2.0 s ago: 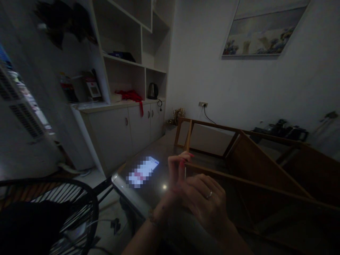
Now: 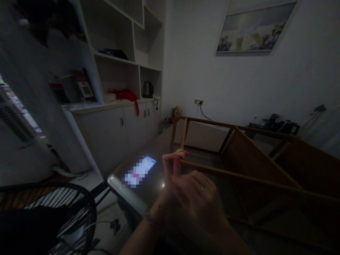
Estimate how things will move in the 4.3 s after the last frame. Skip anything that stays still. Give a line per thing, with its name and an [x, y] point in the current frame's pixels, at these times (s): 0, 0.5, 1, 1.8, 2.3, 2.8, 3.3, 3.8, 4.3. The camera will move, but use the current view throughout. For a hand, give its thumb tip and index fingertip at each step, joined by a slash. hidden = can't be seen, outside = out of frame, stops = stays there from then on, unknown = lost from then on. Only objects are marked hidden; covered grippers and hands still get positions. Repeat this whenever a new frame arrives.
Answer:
right hand: [175, 181]/[173, 181] [176, 181]/[173, 188] [174, 182]/[171, 182] [178, 184]/[170, 182] [171, 184]/[172, 185] [177, 182]/[175, 181] [175, 185]/[173, 183] [182, 187]/[174, 182] [178, 184]/[174, 187]

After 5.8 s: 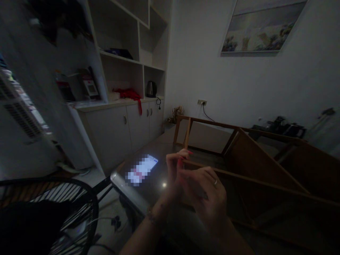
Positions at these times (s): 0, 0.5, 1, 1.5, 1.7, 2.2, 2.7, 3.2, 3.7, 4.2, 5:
right hand: [185, 178]/[182, 174] [183, 180]/[174, 171] [180, 183]/[174, 182] [181, 185]/[175, 179] [183, 184]/[178, 183] [187, 184]/[180, 185] [181, 182]/[179, 185] [184, 180]/[177, 169] [182, 185]/[173, 181] [179, 185]/[175, 182] [186, 186]/[180, 186]

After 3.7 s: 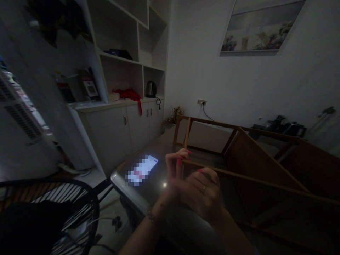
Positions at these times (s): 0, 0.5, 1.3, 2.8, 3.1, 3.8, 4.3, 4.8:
right hand: [182, 184]/[172, 181] [179, 185]/[175, 181] [185, 185]/[180, 186] [181, 183]/[169, 174] [183, 184]/[177, 182] [183, 185]/[171, 183] [187, 189]/[178, 184] [185, 186]/[184, 190]

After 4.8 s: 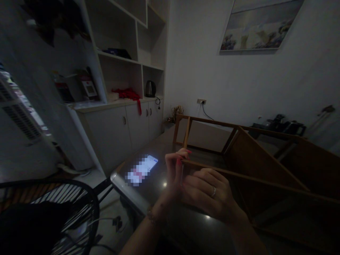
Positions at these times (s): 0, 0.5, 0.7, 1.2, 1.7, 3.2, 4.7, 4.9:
right hand: [185, 186]/[184, 190] [183, 187]/[183, 191] [182, 188]/[181, 188] [183, 188]/[179, 184] [175, 186]/[176, 187] [181, 187]/[172, 182] [185, 188]/[174, 183] [188, 189]/[173, 179]

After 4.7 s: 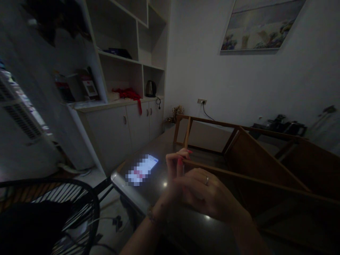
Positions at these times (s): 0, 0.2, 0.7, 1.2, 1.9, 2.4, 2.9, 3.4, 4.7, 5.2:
right hand: [186, 188]/[175, 183] [188, 189]/[174, 179] [182, 193]/[173, 185] [175, 187]/[176, 186] [181, 185]/[175, 181] [183, 187]/[175, 177] [189, 189]/[183, 183] [186, 187]/[185, 190] [179, 182]/[181, 183] [177, 185]/[177, 181]

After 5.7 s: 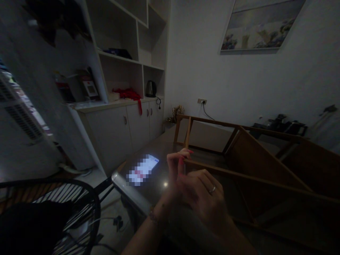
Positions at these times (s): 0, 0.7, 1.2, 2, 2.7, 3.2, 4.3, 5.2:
right hand: [181, 181]/[181, 183] [182, 182]/[179, 181] [181, 180]/[180, 181] [179, 183]/[174, 175] [181, 183]/[173, 176] [184, 184]/[171, 176] [179, 185]/[175, 183] [181, 184]/[180, 185]

